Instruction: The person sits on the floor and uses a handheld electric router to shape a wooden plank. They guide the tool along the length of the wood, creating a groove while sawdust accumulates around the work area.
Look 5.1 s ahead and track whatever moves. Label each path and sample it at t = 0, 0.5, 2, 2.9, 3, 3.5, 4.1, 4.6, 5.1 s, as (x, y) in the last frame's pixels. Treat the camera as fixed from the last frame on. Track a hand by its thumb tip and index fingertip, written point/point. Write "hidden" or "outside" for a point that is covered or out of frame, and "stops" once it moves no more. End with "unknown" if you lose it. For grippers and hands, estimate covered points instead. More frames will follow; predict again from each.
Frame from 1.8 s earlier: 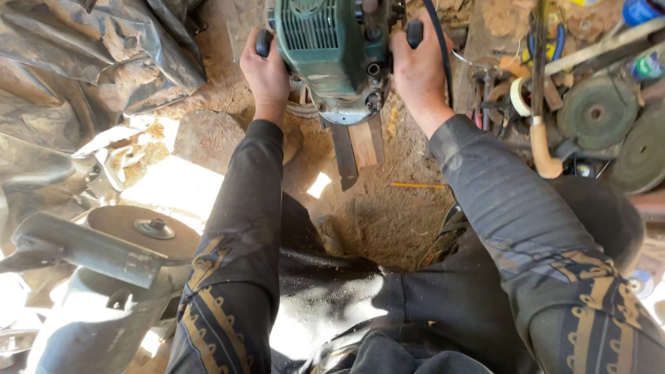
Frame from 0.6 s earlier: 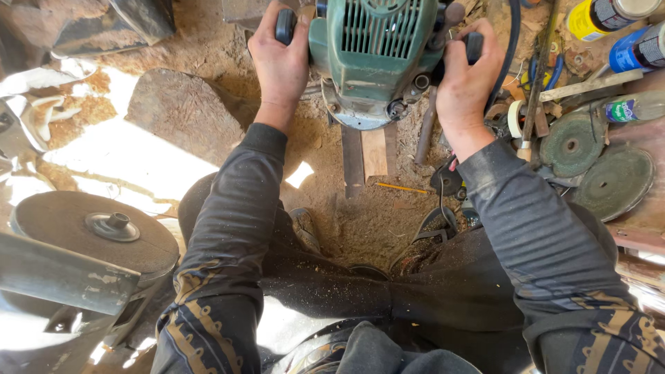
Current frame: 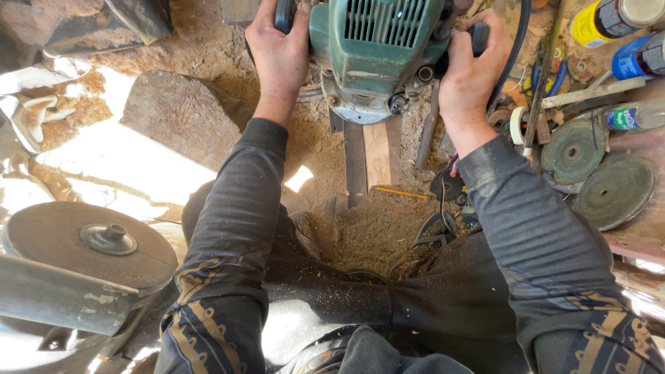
green electric router: (375, 54) (366, 23) (373, 55) (371, 21) (369, 16) (367, 10) (372, 46) (376, 57) (373, 66)
left hand: (304, 5)/(295, 3) outside (299, 12)/(289, 22) outside outside outside (296, 7)/(286, 17) (298, 20)/(288, 35) (295, 30)/(285, 44)
right hand: (462, 31)/(466, 40) (453, 8)/(459, 22) (452, 42)/(458, 52) outside/(460, 11) outside/(459, 5) outside/(452, 2) (453, 27)/(457, 36) (453, 35)/(460, 49) (452, 41)/(456, 53)

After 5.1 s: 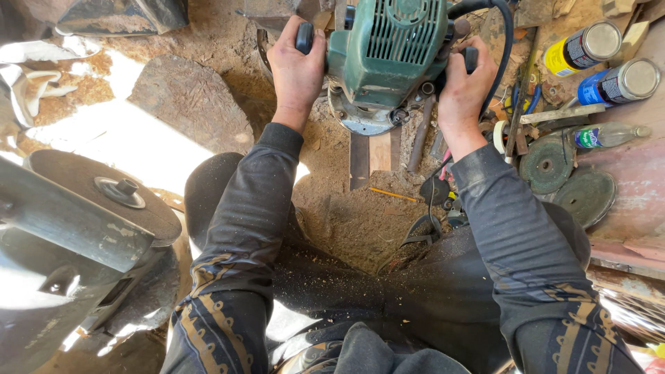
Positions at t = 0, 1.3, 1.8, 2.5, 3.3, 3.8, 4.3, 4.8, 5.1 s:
green electric router: (387, 69) (387, 82) (388, 59) (386, 44) (390, 22) (391, 23) (391, 15) (391, 1) outside
left hand: (320, 30)/(308, 42) (320, 48)/(310, 58) (325, 17)/(317, 19) outside/(317, 8) outside outside outside outside outside
right hand: (457, 53)/(459, 64) (455, 69)/(457, 76) (463, 45)/(466, 52) (460, 24)/(459, 32) (464, 5)/(467, 16) (466, 10)/(466, 14) (463, 1)/(462, 7) outside outside

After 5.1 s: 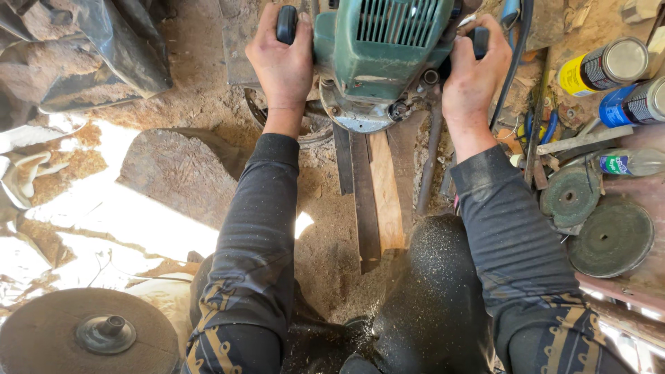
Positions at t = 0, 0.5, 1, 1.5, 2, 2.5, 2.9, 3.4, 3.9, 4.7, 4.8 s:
green electric router: (380, 58) (378, 47) (375, 33) (372, 20) (368, 14) (361, 26) (364, 37) (369, 54) (372, 69) (382, 95) (382, 92)
left hand: (303, 16)/(293, 8) (300, 7)/outside outside outside outside outside outside/(280, 4) (296, 11)/(287, 29) (301, 26)/(292, 36) (309, 57)/(299, 68) (308, 53)/(298, 64)
right hand: (461, 38)/(460, 44) (459, 23)/(463, 34) (456, 5)/(457, 10) outside outside (443, 5)/(445, 9) (442, 19)/(449, 17) (446, 37)/(451, 32) (450, 53)/(454, 54) (461, 83)/(464, 93) (460, 76)/(463, 89)

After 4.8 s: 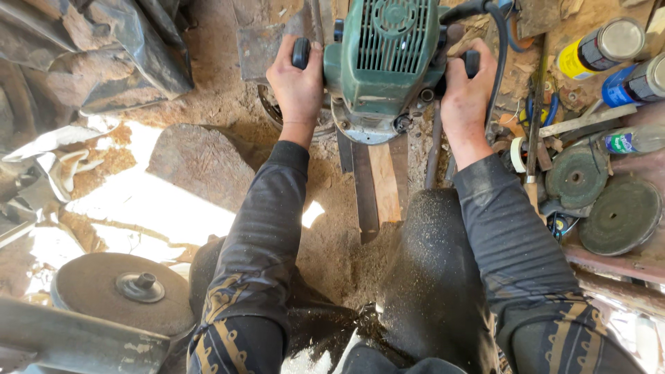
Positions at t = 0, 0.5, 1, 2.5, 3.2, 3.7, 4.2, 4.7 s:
green electric router: (382, 76) (381, 62) (379, 50) (369, 34) (363, 13) (362, 5) outside outside
left hand: (315, 44)/(306, 55) (314, 29)/(304, 39) (310, 12)/(300, 17) outside/(294, 3) outside outside outside outside
right hand: (453, 57)/(457, 68) (452, 37)/(457, 49) (453, 23)/(451, 26) outside outside outside outside outside

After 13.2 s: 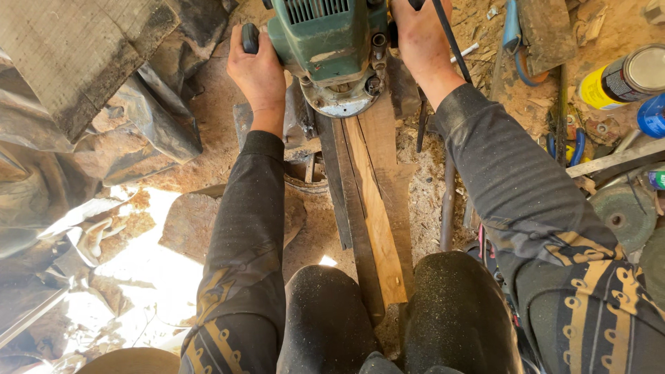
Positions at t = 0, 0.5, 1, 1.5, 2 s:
green electric router: (330, 46) (330, 48) (330, 51) (332, 55) (333, 59)
left hand: (263, 26)/(259, 42) (264, 29)/(259, 44) (264, 31)/(260, 45) (265, 36)/(261, 51) (266, 39)/(261, 56)
right hand: outside outside/(406, 2) (399, 4)/(408, 15) (402, 7)/(413, 20) (405, 16)/(418, 29)

